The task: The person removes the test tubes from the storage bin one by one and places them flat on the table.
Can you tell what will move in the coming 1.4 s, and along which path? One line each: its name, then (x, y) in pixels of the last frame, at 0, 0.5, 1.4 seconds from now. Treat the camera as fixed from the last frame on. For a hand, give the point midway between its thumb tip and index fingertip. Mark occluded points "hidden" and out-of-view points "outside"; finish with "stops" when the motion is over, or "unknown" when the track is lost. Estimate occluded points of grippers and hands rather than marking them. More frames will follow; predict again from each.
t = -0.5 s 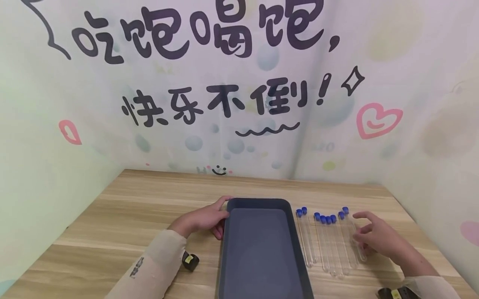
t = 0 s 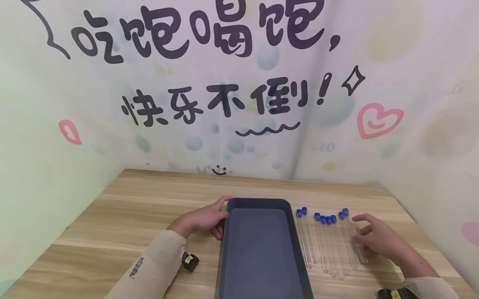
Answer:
right hand: (351, 227) (352, 226) (314, 207)

